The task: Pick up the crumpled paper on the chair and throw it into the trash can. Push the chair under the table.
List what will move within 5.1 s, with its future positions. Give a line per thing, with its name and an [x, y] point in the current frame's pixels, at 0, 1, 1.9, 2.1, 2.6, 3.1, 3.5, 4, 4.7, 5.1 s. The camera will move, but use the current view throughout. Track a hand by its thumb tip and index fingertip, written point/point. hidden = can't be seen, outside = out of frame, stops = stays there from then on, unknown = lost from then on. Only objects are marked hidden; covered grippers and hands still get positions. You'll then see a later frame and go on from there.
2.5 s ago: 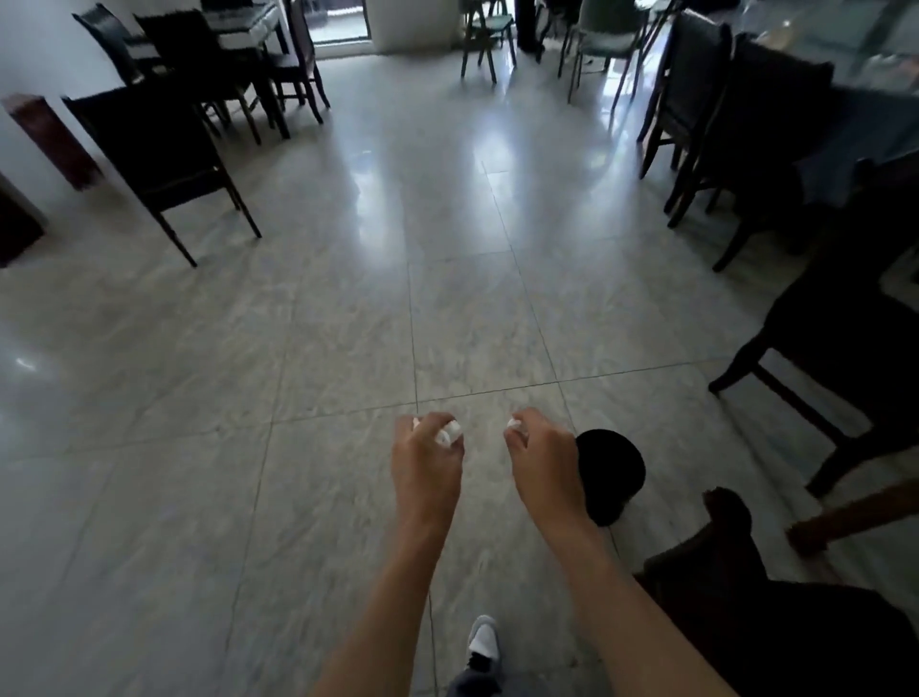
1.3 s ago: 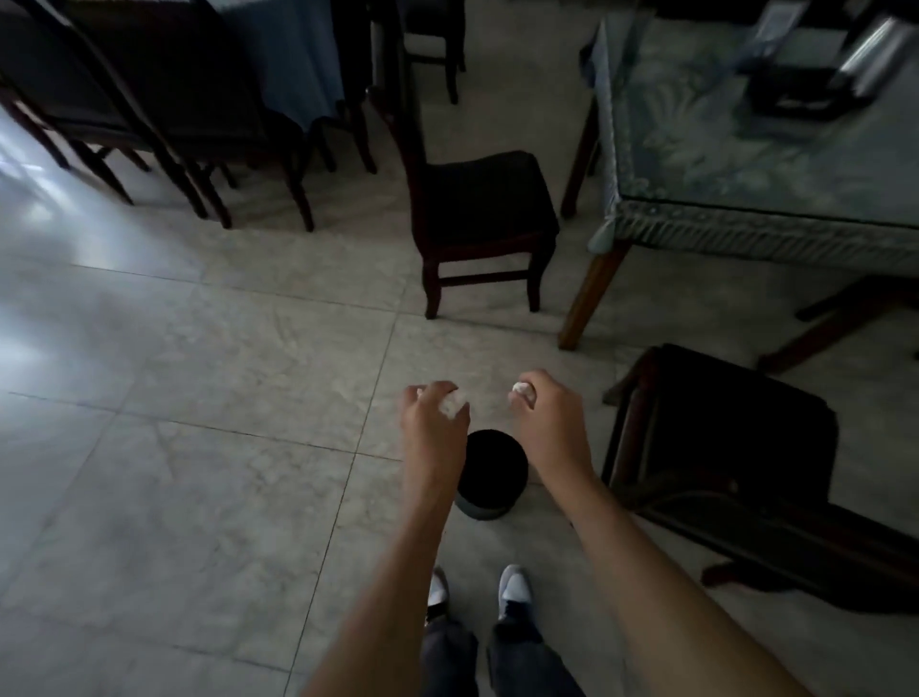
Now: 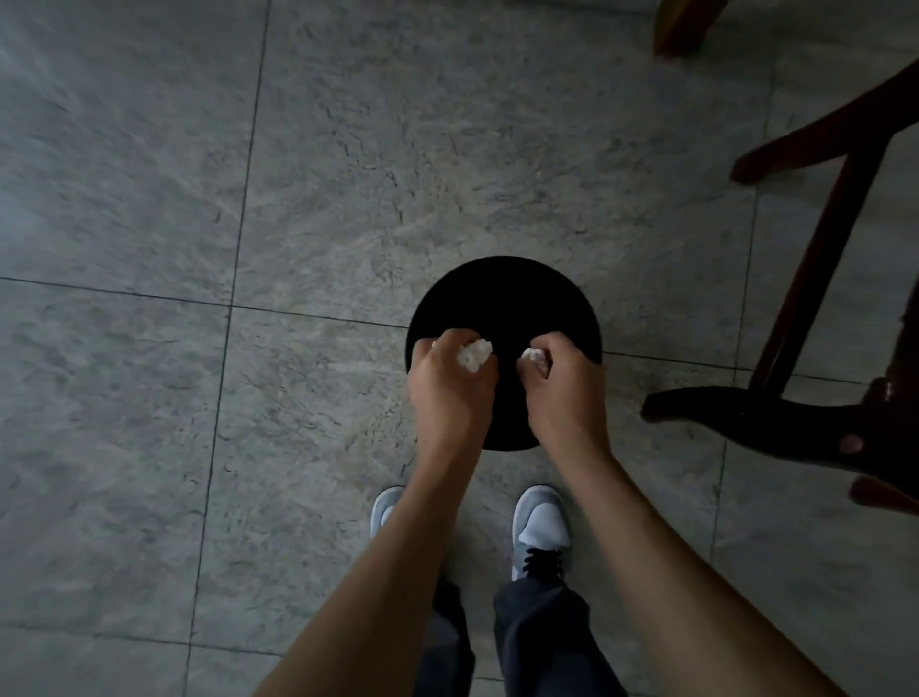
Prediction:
larger crumpled white paper: [474, 355] [470, 336] [473, 365] [473, 365] [473, 365] [473, 365] hidden hidden hidden hidden
smaller crumpled white paper: [534, 358] [498, 340] [498, 340] [498, 340] [498, 340] [498, 340] hidden hidden hidden hidden
left hand: [488, 355]/[474, 335] [484, 350]/[461, 320] unknown

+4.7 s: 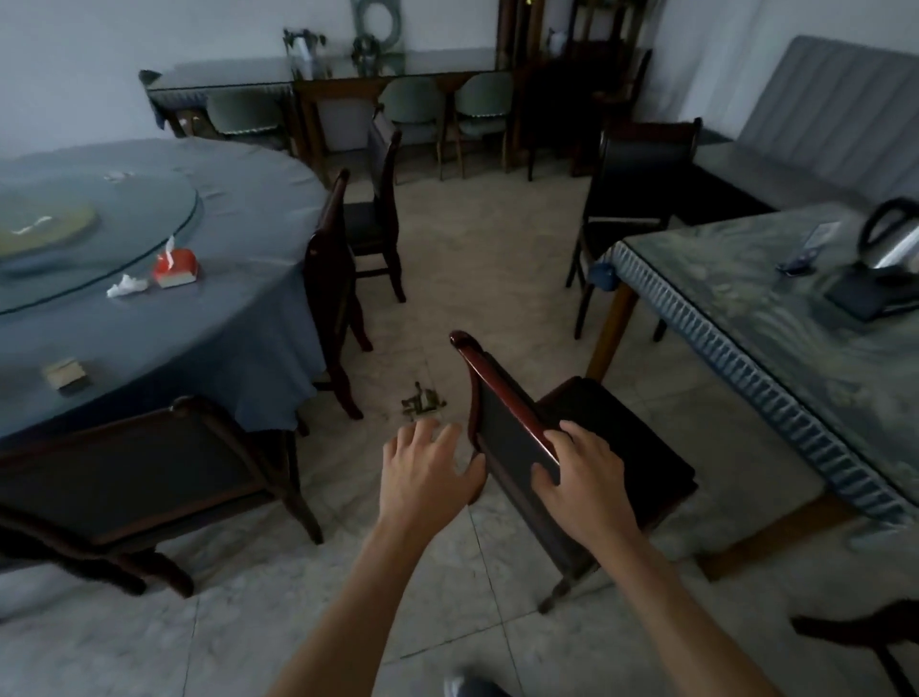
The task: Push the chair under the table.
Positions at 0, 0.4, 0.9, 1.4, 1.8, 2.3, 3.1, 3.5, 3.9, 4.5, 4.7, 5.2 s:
wooden chair with black padding: [574, 453] [574, 453] [574, 453] [574, 453] [568, 477] [566, 477] [551, 454] [552, 439] [554, 437] [554, 430] [552, 428] [571, 425]
left hand: [481, 455]/[457, 426] [488, 371]/[480, 357] [544, 349]/[542, 340] [485, 370]/[481, 384] [506, 361]/[509, 381] [507, 381]/[502, 380] [492, 338]/[491, 338] [495, 320]/[499, 321] [496, 321]/[501, 323] [497, 309]/[501, 319] [501, 312]/[504, 314] [520, 312]/[524, 314]
right hand: [532, 469]/[546, 437] [524, 402]/[540, 385] [572, 385]/[601, 380] [545, 436]/[537, 434] [584, 440]/[574, 447] [568, 452]/[574, 464] [528, 402]/[534, 420] [521, 381]/[525, 399] [520, 381]/[525, 395] [521, 373]/[525, 389] [523, 373]/[528, 390] [548, 373]/[551, 387]

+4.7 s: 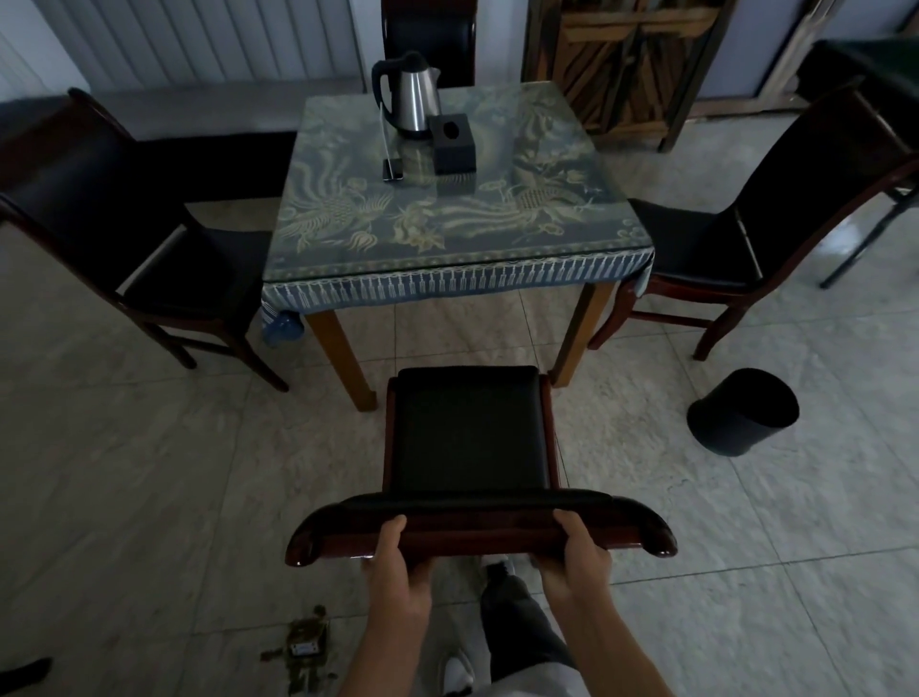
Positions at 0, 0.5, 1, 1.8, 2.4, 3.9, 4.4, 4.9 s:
wooden chair with black padding: [474, 474] [479, 448] [482, 399] [481, 368] [481, 368] [445, 366] stops
left hand: [408, 516]/[397, 508] [421, 483]/[413, 475] [434, 414]/[423, 413] [438, 368]/[426, 372] [435, 366]/[420, 375] [411, 250]/[371, 206] [265, 259]/[219, 225] [33, 255]/outside
right hand: [549, 516]/[555, 514] [556, 480]/[557, 479] [556, 409]/[555, 411] [550, 359]/[551, 363] [549, 356]/[556, 360] [495, 239]/[507, 200] [335, 237]/[335, 196] [108, 239]/[107, 192]

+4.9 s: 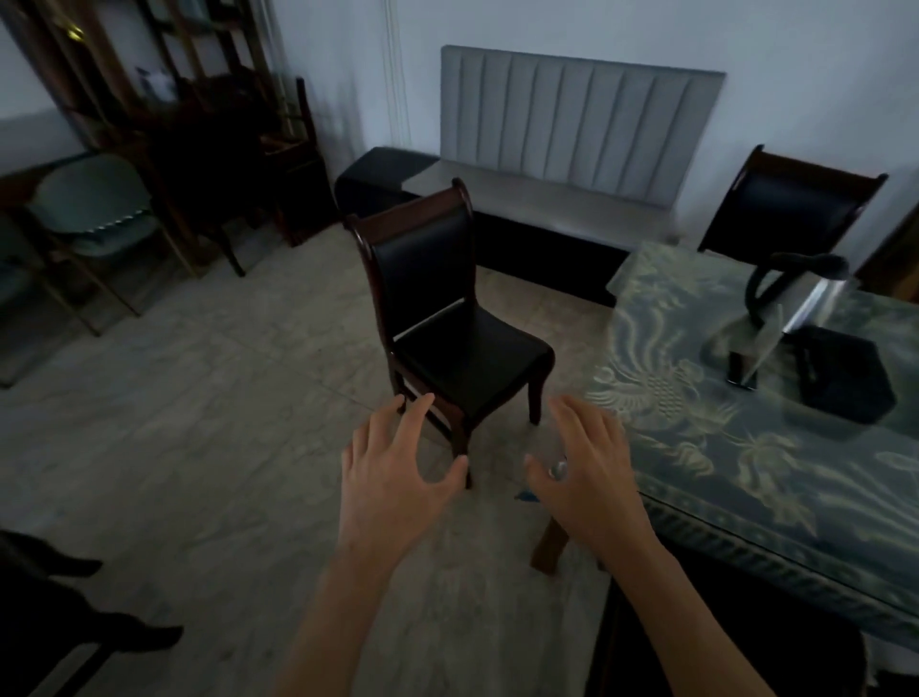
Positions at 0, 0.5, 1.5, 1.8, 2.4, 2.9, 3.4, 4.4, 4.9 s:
left hand: [461, 458]/[423, 396] [360, 323]/[335, 290] [283, 162]/[280, 152] [299, 142]/[300, 131] [378, 113]/[388, 105] [444, 129]/[467, 125] [441, 141]/[466, 145] [441, 200]/[442, 215] [438, 205]/[449, 215]
right hand: [529, 460]/[550, 402] [414, 319]/[430, 283] [311, 171]/[325, 158] [327, 157]/[342, 145] [395, 133]/[412, 126] [441, 147]/[459, 145] [424, 158]/[431, 162] [396, 219]/[404, 231] [399, 222]/[398, 234]

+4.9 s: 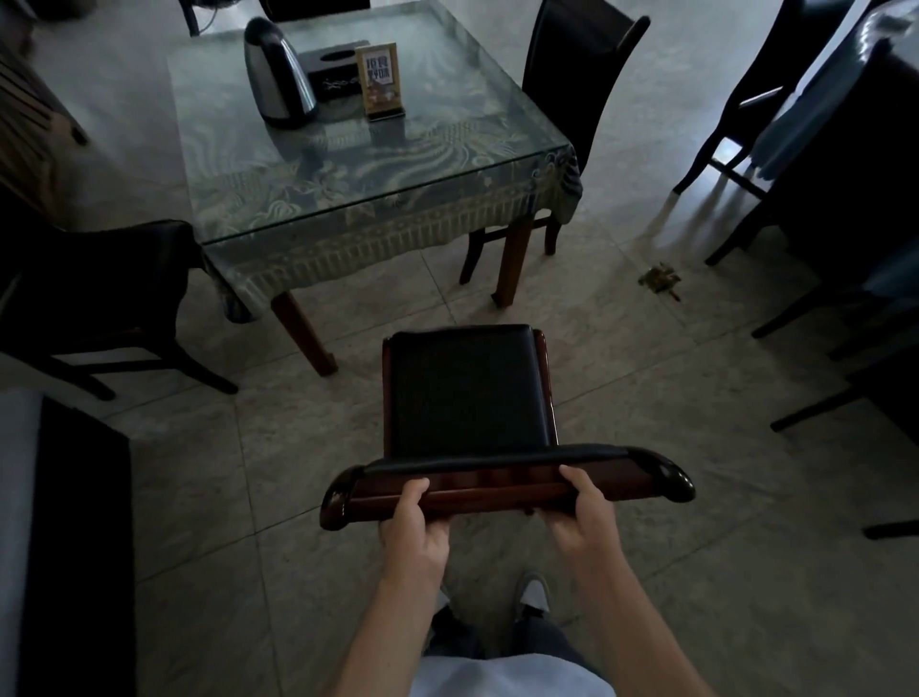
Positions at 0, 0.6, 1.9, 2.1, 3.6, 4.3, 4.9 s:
wooden chair with black padding: [485, 438] [483, 436] [488, 420] [490, 422] [456, 345] [450, 334] [449, 329]
left hand: [433, 480]/[413, 469] [453, 484]/[430, 477] [505, 460]/[483, 462] [501, 458]/[480, 459] [437, 322]/[421, 329] [434, 302]/[413, 313] [431, 294]/[414, 315]
right hand: [553, 473]/[560, 466] [572, 456]/[572, 450] [626, 402]/[614, 398] [626, 400]/[615, 397] [550, 284]/[548, 286] [541, 267]/[544, 269] [544, 263]/[542, 273]

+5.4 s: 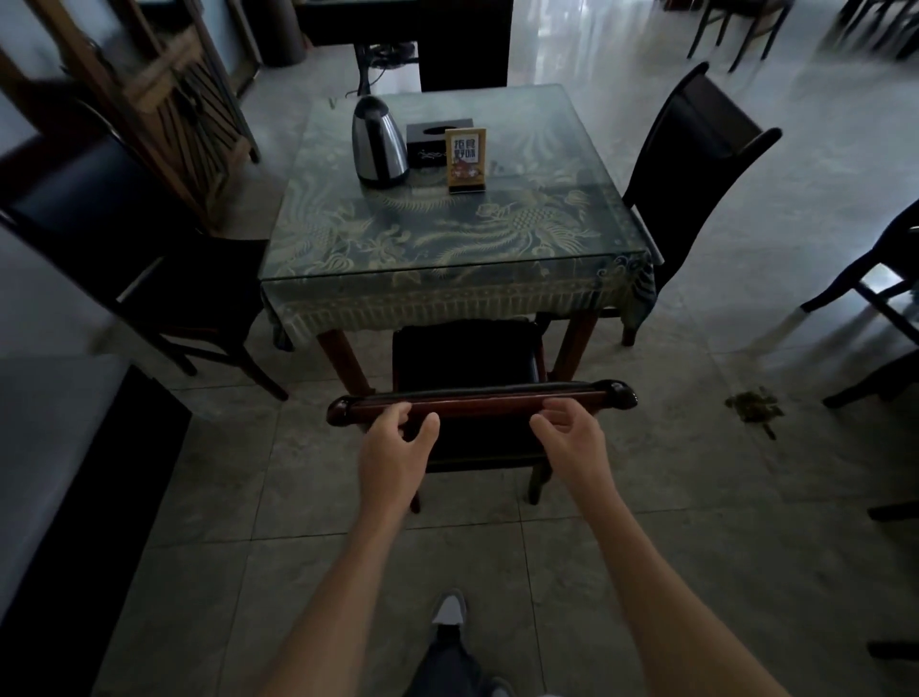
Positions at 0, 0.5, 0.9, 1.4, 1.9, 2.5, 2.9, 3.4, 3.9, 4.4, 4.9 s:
left hand: [433, 411]/[412, 403] [442, 412]/[399, 347] [365, 409]/[323, 356] [122, 330]/[115, 317] outside outside outside outside outside outside [2, 103]/[12, 92]
right hand: [532, 416]/[542, 402] [550, 403]/[567, 340] [486, 387]/[495, 325] [228, 307]/[228, 281] [60, 247]/[68, 232] [34, 149]/[35, 129] [9, 128]/[12, 110] [10, 108]/[14, 92] [10, 104]/[13, 89] [10, 103]/[21, 91] [11, 104]/[33, 94]

